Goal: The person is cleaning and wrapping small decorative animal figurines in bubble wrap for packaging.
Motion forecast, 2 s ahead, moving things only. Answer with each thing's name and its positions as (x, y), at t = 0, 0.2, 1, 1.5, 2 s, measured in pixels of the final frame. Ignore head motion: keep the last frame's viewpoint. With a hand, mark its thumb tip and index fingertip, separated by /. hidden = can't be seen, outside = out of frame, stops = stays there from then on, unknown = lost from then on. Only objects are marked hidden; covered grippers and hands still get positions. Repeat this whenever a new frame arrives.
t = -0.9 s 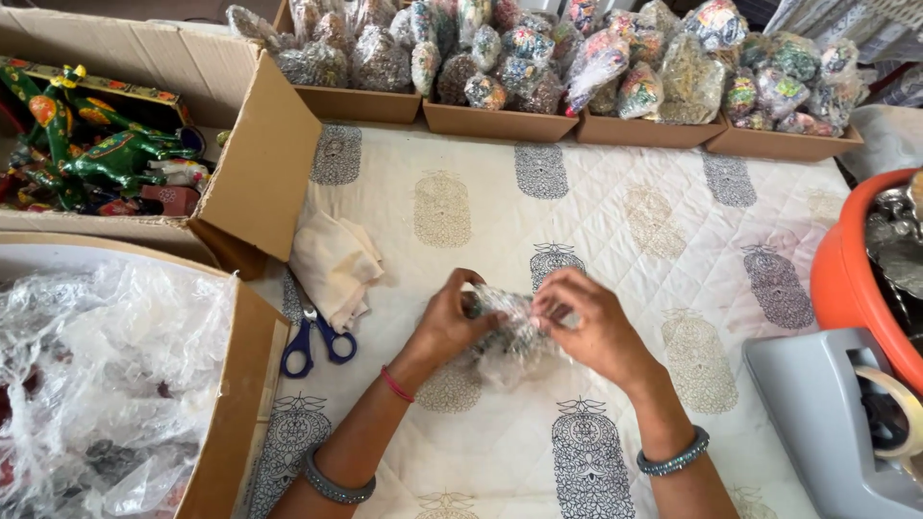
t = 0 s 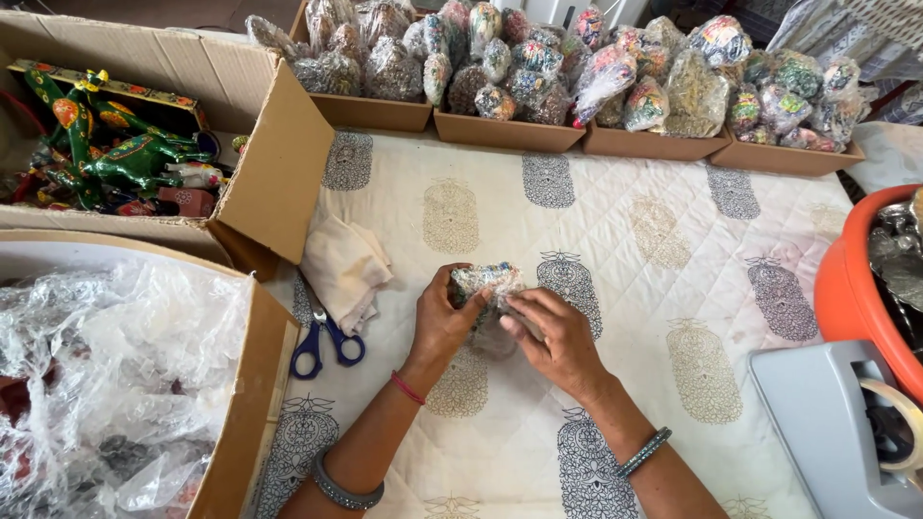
small figurine in bubble wrap: (490, 296) (493, 298) (515, 304) (494, 300) (491, 297)
left hand: (490, 289)/(471, 269) (495, 297)/(478, 268) (496, 293)/(508, 291) (489, 293)/(481, 277) (487, 290)/(480, 277)
right hand: (505, 322)/(507, 305) (514, 313)/(514, 304) (529, 308)/(532, 270) (536, 292)/(537, 259) (527, 309)/(519, 290)

